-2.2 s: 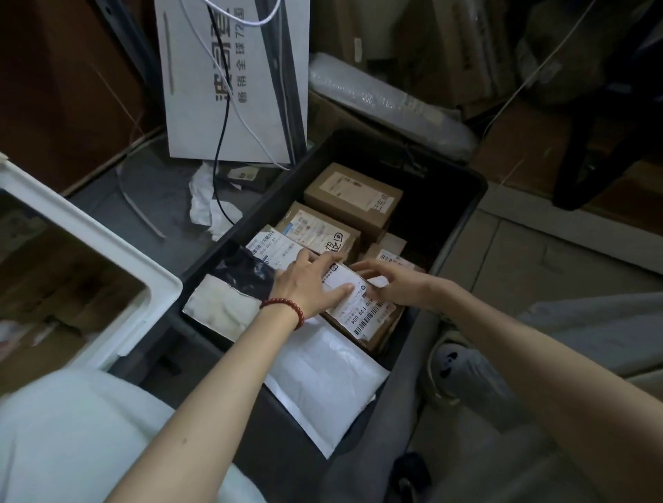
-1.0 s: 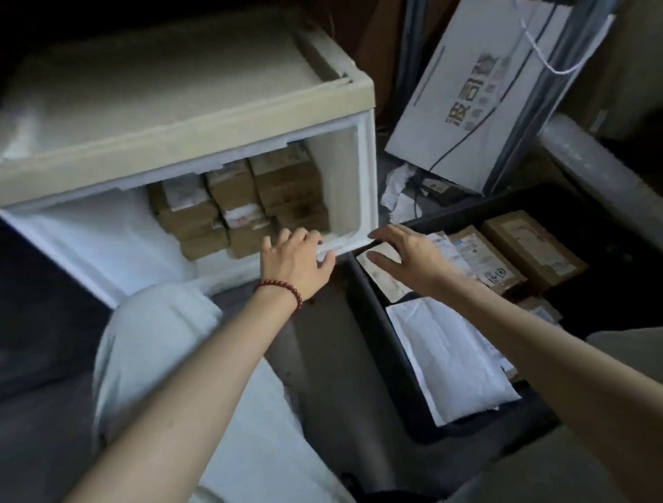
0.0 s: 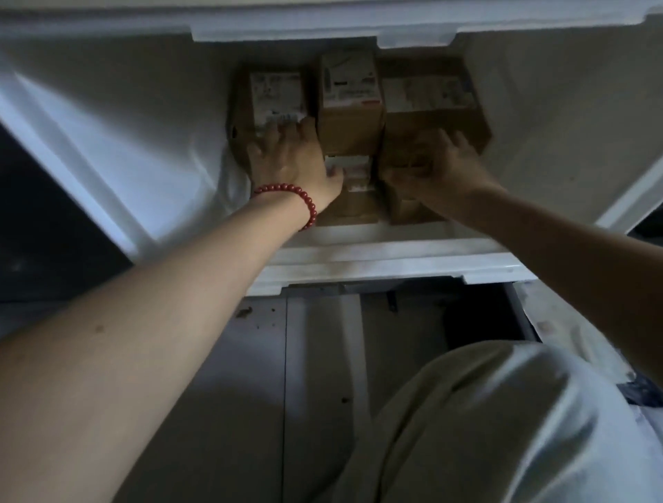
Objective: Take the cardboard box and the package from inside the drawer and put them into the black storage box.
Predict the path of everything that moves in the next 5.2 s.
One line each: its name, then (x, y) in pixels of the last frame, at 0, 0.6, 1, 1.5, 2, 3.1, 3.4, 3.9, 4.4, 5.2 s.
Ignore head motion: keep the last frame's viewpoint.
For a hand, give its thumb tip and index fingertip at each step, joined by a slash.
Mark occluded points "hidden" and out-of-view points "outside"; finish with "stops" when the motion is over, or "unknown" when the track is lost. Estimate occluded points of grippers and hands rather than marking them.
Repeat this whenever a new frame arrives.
small cardboard box with red-marked white label: (349, 102) (352, 89) (358, 112) (442, 192) outside outside outside outside outside outside
left hand: (337, 163)/(307, 120) (350, 121)/(323, 97) (319, 163)/(313, 124) (376, 215)/(368, 204) outside/(573, 232) outside outside outside outside outside
right hand: (385, 173)/(416, 130) (352, 120)/(380, 97) (368, 166)/(390, 128) (459, 254)/(488, 222) outside outside outside outside outside outside

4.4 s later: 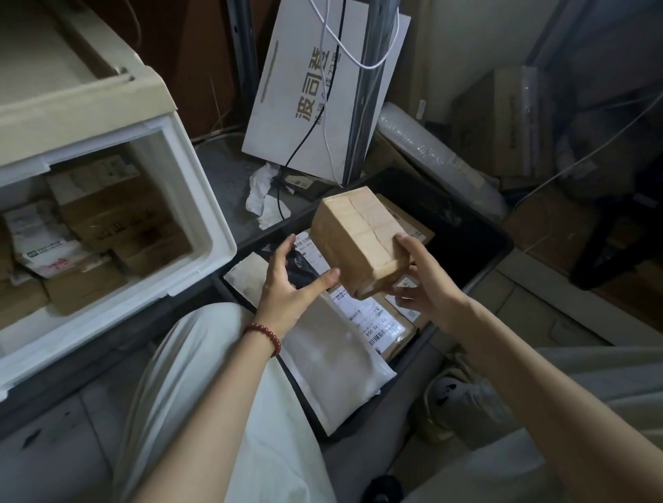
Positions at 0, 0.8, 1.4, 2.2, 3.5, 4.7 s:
small cardboard box with red-marked white label: (359, 241) (329, 248) (341, 257) (392, 223) (343, 225) (348, 225)
left hand: (337, 272)/(298, 231) (336, 266)/(309, 230) (349, 282)/(319, 247) (391, 221)/(361, 195) (354, 233)/(342, 209) (129, 293)/(113, 271)
right hand: (395, 237)/(385, 257) (361, 264)/(360, 252) (368, 271)/(378, 250) (423, 234)/(433, 221) (360, 247)/(367, 229) (181, 261)/(196, 250)

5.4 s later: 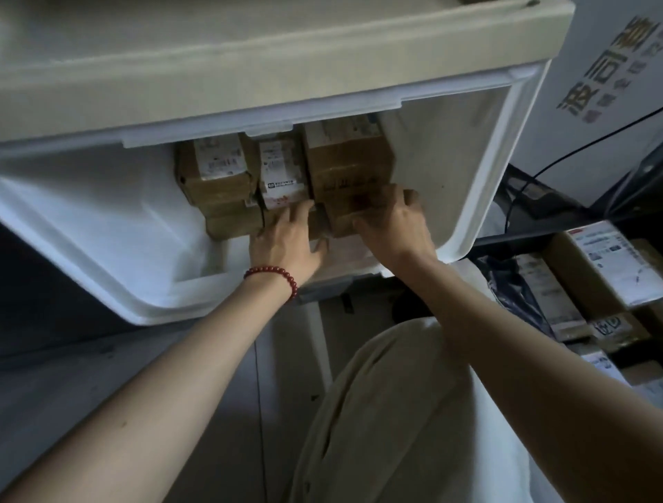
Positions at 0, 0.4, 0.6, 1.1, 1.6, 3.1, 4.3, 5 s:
wide cardboard box with blue-marked white label: (348, 158) (348, 158) (352, 161) (347, 171) (347, 176) (410, 224) outside outside
left hand: (325, 233)/(310, 194) (327, 196)/(316, 165) (331, 192)/(315, 139) (336, 190)/(313, 156) (328, 180)/(300, 184) (419, 294)/(352, 252) outside/(620, 300) outside/(629, 342)
right hand: (355, 212)/(381, 187) (352, 194)/(386, 159) (347, 185)/(392, 147) (353, 194)/(390, 174) (364, 174)/(389, 179) (469, 265)/(484, 251) outside outside

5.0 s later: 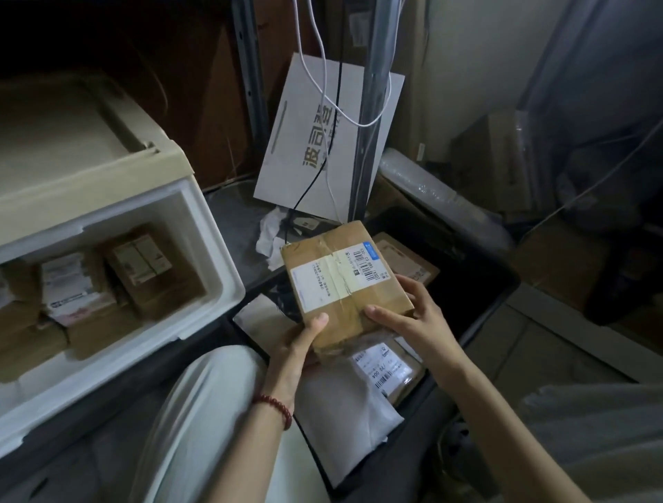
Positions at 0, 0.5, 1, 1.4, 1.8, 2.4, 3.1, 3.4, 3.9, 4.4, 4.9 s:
wide cardboard box with blue-marked white label: (344, 283) (338, 281) (339, 277) (337, 283) (335, 285) (341, 297) (351, 320) (352, 307) (395, 260) (428, 240) (405, 247)
left hand: (330, 314)/(330, 312) (340, 323)/(303, 294) (304, 290)/(314, 282) (318, 297)/(326, 295) (309, 295)/(292, 285) (321, 301)/(310, 277) (350, 327)/(293, 294) (367, 313)/(296, 269) (376, 252)/(346, 245) (415, 240)/(391, 212) (395, 245)/(385, 226)
right hand: (366, 309)/(387, 274) (341, 321)/(375, 269) (370, 300)/(373, 280) (384, 303)/(360, 305) (391, 299)/(383, 282) (373, 304)/(374, 284) (382, 304)/(387, 284) (384, 314)/(399, 294) (438, 283)/(453, 277) (439, 255)/(469, 256) (411, 262)/(442, 249)

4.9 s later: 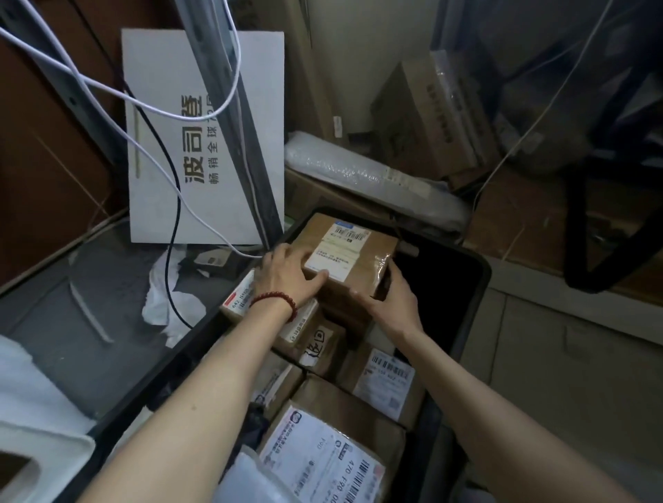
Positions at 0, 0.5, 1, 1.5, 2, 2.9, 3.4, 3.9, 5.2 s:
wide cardboard box with blue-marked white label: (342, 259) (330, 252) stops
taped cardboard package with handwritten label: outside outside outside outside outside outside outside outside (48, 398)
left hand: (325, 268)/(307, 243) (312, 279)/(298, 251) (143, 372)/(130, 336) outside outside outside outside outside outside
right hand: (351, 289)/(387, 255) (343, 289)/(359, 262) (164, 366)/(203, 322) outside outside outside outside outside outside/(37, 481)

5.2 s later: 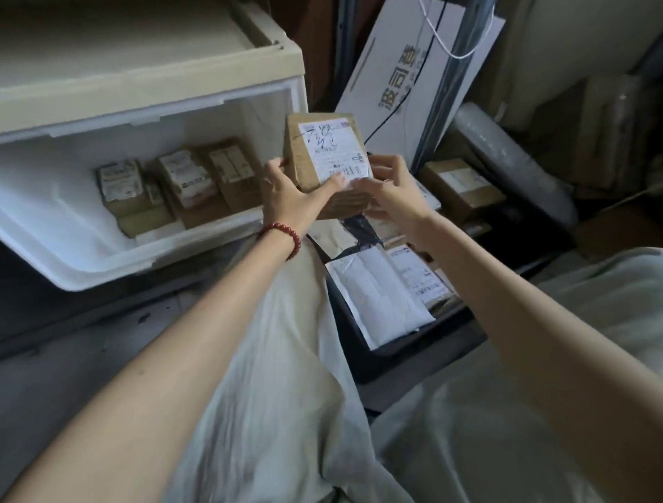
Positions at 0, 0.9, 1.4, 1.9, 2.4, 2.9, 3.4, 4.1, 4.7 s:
taped cardboard package with handwritten label: (327, 161) (367, 193) (369, 190) (372, 183) (371, 180) (368, 189) (374, 198) (378, 202) (426, 201)
left hand: (342, 174)/(288, 160) (363, 206)/(341, 209) (362, 198)/(342, 194) (349, 180)/(367, 198) (356, 188)/(363, 200) (357, 197)/(340, 209) (341, 190)/(347, 199) (373, 186)/(351, 174) (412, 216)/(388, 178)
right hand: (349, 178)/(367, 160) (390, 205)/(397, 186) (372, 204)/(392, 191) (388, 194)/(395, 189) (403, 190)/(387, 196) (409, 191)/(402, 186) (391, 199)/(408, 196) (412, 196)/(385, 217) (444, 209)/(472, 202)

